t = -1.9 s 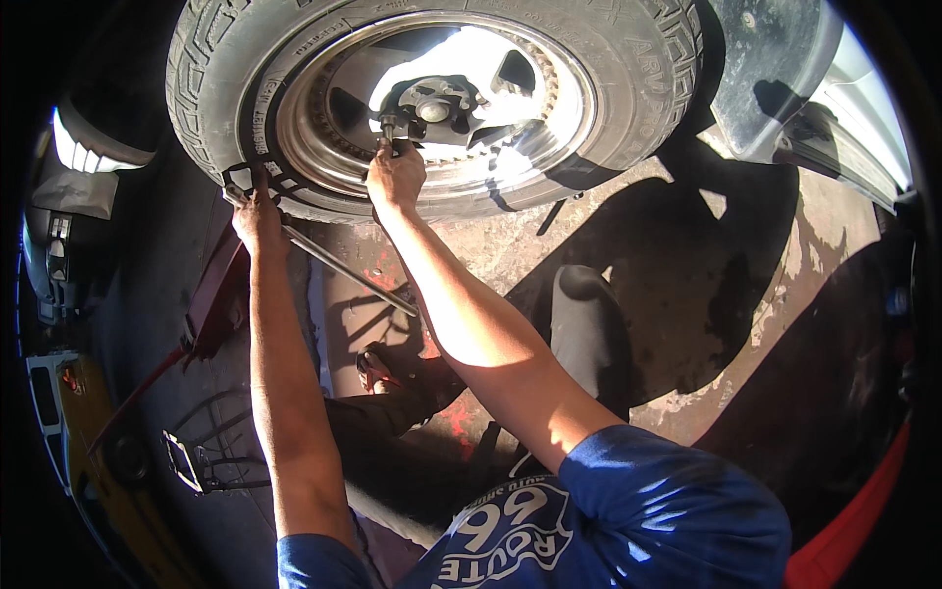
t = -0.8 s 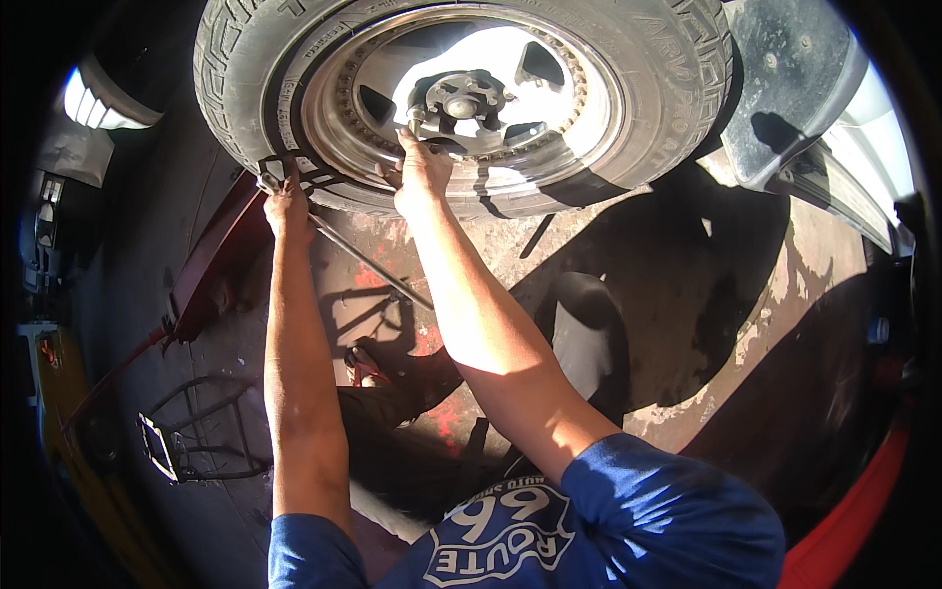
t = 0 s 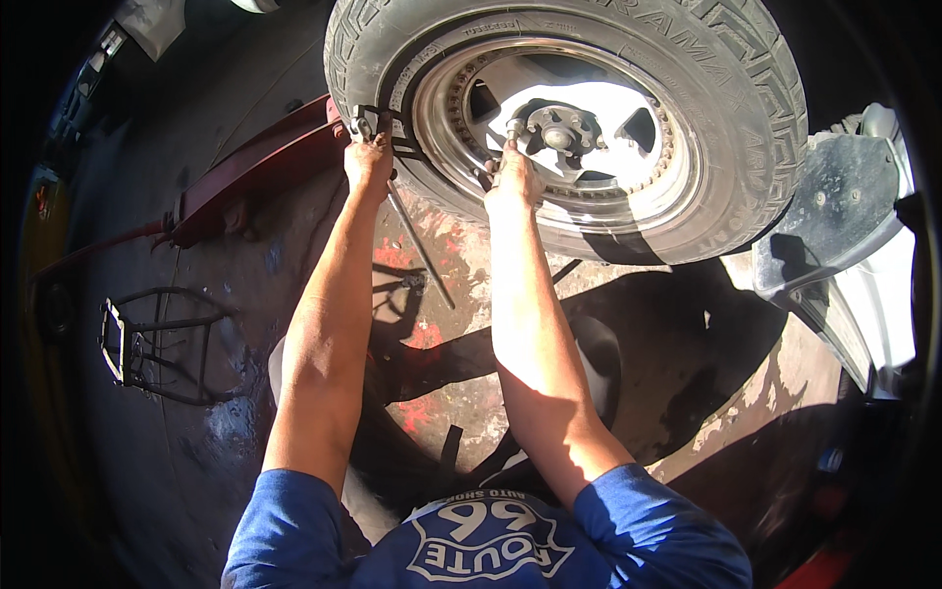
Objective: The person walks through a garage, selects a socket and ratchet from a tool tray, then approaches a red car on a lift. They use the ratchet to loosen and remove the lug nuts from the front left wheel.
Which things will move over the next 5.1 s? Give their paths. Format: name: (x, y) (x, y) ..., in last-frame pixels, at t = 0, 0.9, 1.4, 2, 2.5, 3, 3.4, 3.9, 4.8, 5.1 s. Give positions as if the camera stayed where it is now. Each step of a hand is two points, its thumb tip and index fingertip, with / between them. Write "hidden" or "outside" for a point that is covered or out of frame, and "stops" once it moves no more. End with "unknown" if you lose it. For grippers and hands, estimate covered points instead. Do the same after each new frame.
long steel breaker bar: (403, 218) (399, 217) (399, 215) (399, 216) (407, 231) (582, 302) (651, 361) (592, 398) (627, 409) (627, 409)
socket on extension bar: (511, 141) (511, 142) (513, 139) (509, 141) (503, 150) (510, 149) (493, 150) (495, 146) (500, 150) (498, 142)
left hand: (394, 117)/(383, 134) (396, 119)/(381, 135) (395, 119)/(382, 137) (393, 119)/(381, 136) (401, 132)/(400, 156) (488, 150)/(489, 165) (470, 163)/(482, 168) (487, 160)/(500, 164) (486, 151)/(502, 163) (501, 157)/(490, 161)
right hand: (511, 143)/(507, 146) (506, 138)/(502, 144) (507, 140)/(498, 147) (517, 144)/(501, 146) (524, 160)/(513, 164) (558, 273)/(558, 268) (673, 372)/(669, 367) (589, 396)/(584, 398) (789, 246)/(798, 244) (792, 251)/(800, 251)

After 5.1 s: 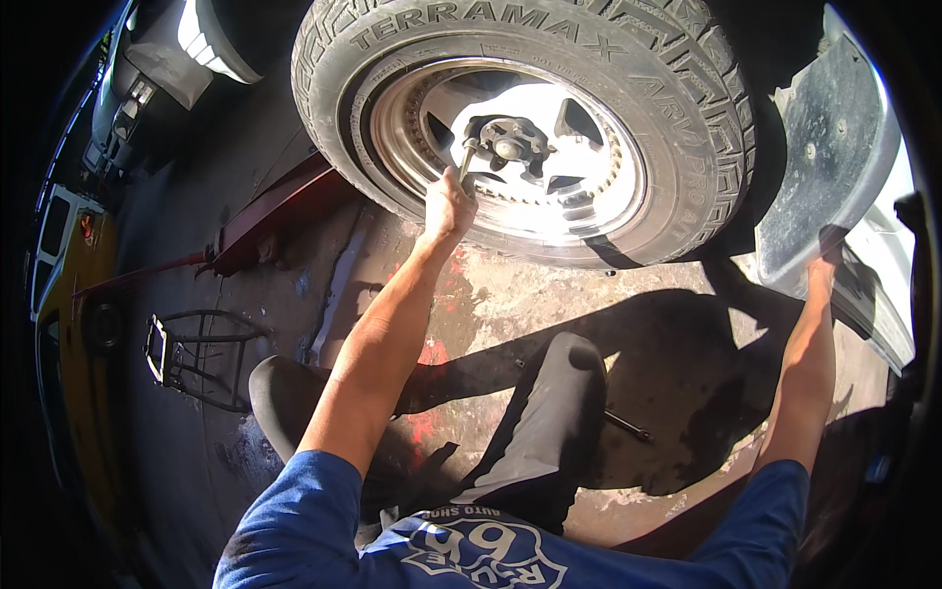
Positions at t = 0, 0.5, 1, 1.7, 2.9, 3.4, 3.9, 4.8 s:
socket on extension bar: (465, 163) (469, 162) (472, 160) (530, 188) (549, 168) (551, 167) (548, 174) (547, 174)
left hand: (469, 177)/(461, 182) (463, 164)/(477, 177) (479, 166)/(470, 177) (530, 198)/(542, 213) (560, 172)/(553, 189) (561, 169)/(563, 180) (551, 162)/(568, 172) (537, 160)/(557, 172)
right hand: (814, 235)/(824, 233) (832, 247)/(838, 245) (834, 244)/(845, 245) (827, 256)/(836, 261) (831, 252)/(837, 253) (828, 259)/(835, 250) stops

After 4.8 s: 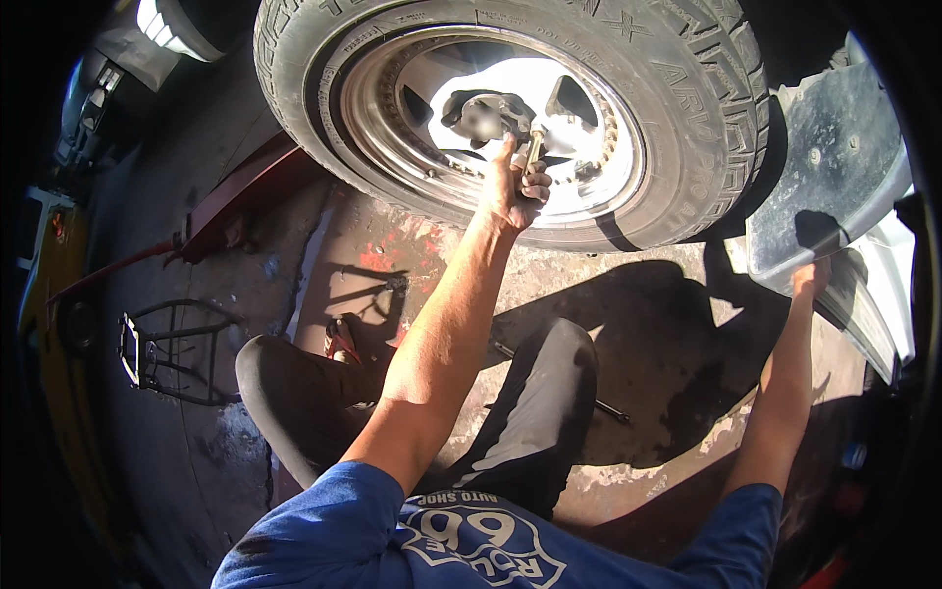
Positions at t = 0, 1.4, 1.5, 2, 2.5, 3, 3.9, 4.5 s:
socket on extension bar: (533, 153) (504, 306) (503, 310) (497, 311) (495, 306) (502, 223) (509, 179) (509, 170)
handful of chrome lug nuts: hidden (734, 324) (651, 320) (567, 319) (542, 328) (521, 322) (510, 226) (510, 220)
chrome lug nut: hidden hidden hidden (557, 267) (523, 272) hidden hidden hidden
left hand: (523, 138)/(544, 152) (499, 314)/(511, 329) (498, 320)/(508, 335) (490, 321)/(498, 330) (483, 316)/(496, 329) (491, 237)/(505, 248) (510, 167)/(517, 177) (526, 182)/(513, 181)
right hand: (811, 257)/(816, 246) (755, 310)/(747, 305) (686, 298)/(670, 288) (562, 272)/(556, 260) (530, 277)/(525, 269) (522, 278)/(518, 274) (498, 204)/(485, 219) (495, 200)/(496, 209)

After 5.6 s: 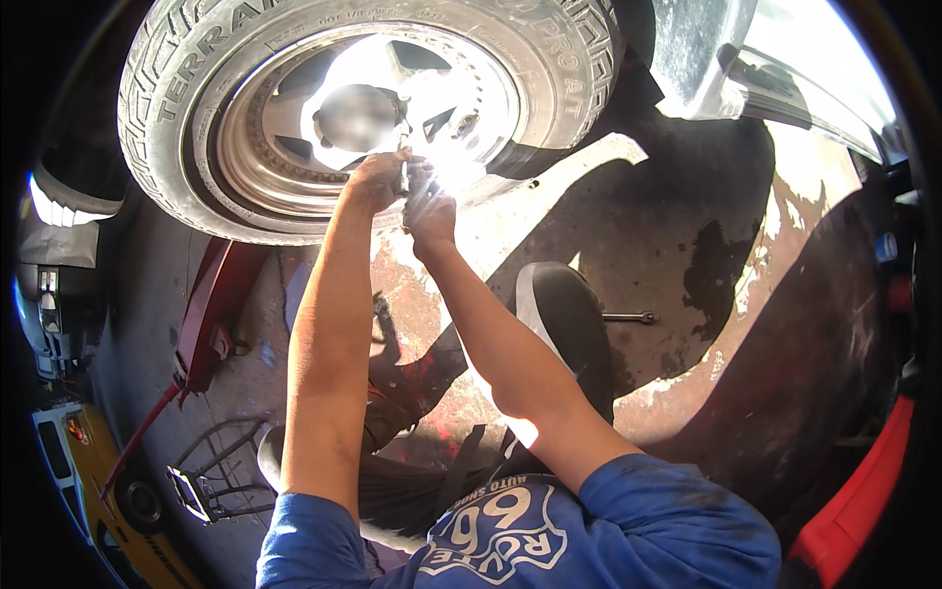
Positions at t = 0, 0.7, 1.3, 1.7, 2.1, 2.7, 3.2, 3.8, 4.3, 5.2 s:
socket on extension bar: (405, 158) (410, 154) (404, 153) (407, 150) (406, 151) (411, 153) (428, 162) (421, 148) (451, 247) (409, 215)
chrome lug nut: hidden hidden hidden hidden hidden hidden (453, 309) (419, 276) (385, 242) (348, 208)
left hand: (415, 147)/(423, 160) (409, 149)/(414, 156) (420, 151)/(412, 161) (419, 147)/(413, 160) (419, 150)/(412, 157) (414, 149)/(417, 158) (386, 241)/(401, 242) (479, 334)/(473, 320) (392, 240)/(391, 231) (369, 196)/(376, 190)
right hand: (404, 179)/(410, 190) (412, 184)/(405, 190) (409, 188)/(418, 191) (415, 175)/(415, 189) (414, 177)/(421, 189) (409, 178)/(429, 191) (414, 167)/(437, 187) (427, 159)/(426, 176) (470, 263)/(475, 274) (434, 241)/(436, 247)

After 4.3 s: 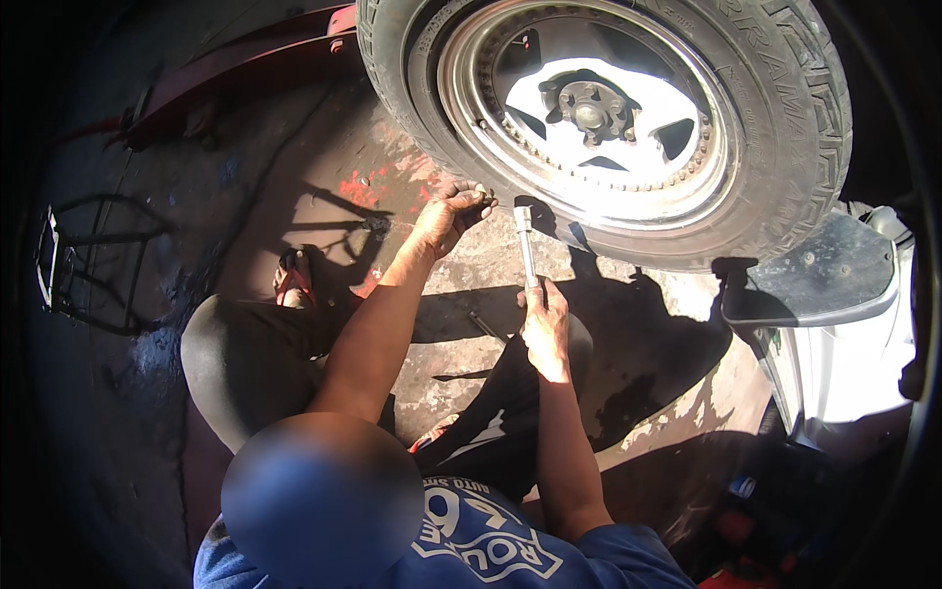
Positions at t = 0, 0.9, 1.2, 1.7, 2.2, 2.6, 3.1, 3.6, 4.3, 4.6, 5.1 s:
socket on extension bar: (527, 253) (528, 201) (548, 170) (553, 148) stops
chrome lug nut: (484, 197) (508, 149) hidden hidden hidden hidden hidden hidden hidden hidden hidden
left hand: (476, 196)/(477, 187) (516, 153)/(519, 154) (549, 160)/(549, 153) (554, 146)/(548, 148) (559, 152)/(542, 155) (564, 158)/(544, 165) (562, 155)/(548, 158) (566, 160)/(543, 159) (562, 154)/(538, 152) (561, 150)/(545, 158) (562, 152)/(539, 152)
right hand: (533, 281)/(522, 289) (529, 241)/(519, 243) (540, 204)/(541, 209) (543, 157)/(526, 179) (558, 160)/(537, 169) (547, 170)/(528, 167) (541, 164)/(522, 164) (543, 166)/(526, 171) (554, 171)/(534, 165) (549, 171)/(531, 166) (552, 163)/(533, 159)

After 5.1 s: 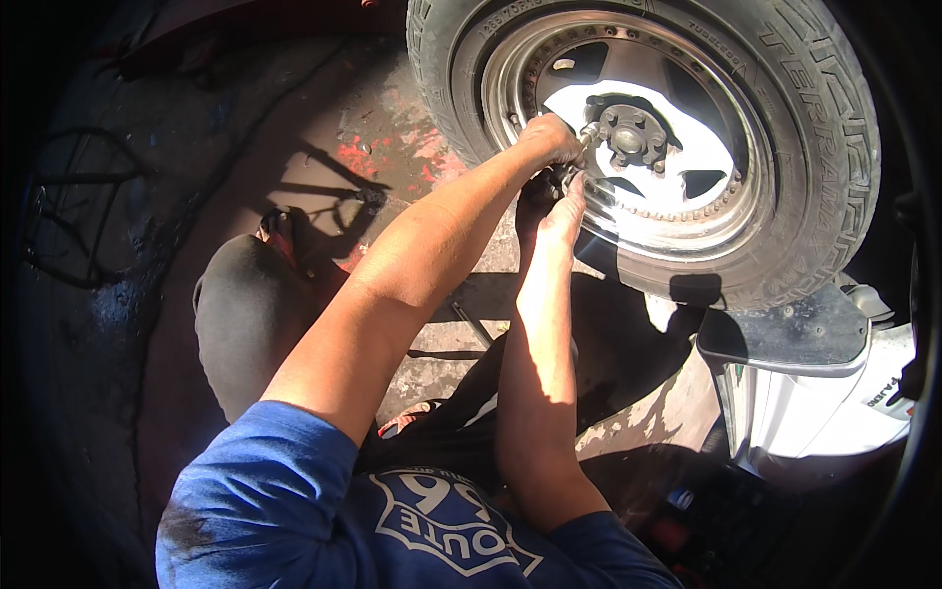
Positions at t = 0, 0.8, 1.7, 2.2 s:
socket on extension bar: (578, 153) (577, 153) (561, 173) (548, 204)
handful of chrome lug nuts: hidden hidden (546, 254) (612, 241)
left hand: (584, 163)/(559, 157) (586, 158)/(569, 157) (568, 177)/(567, 189) (558, 210)/(542, 219)
right hand: (573, 173)/(554, 164) (577, 171)/(547, 162) (557, 233)/(550, 215) (622, 230)/(623, 221)

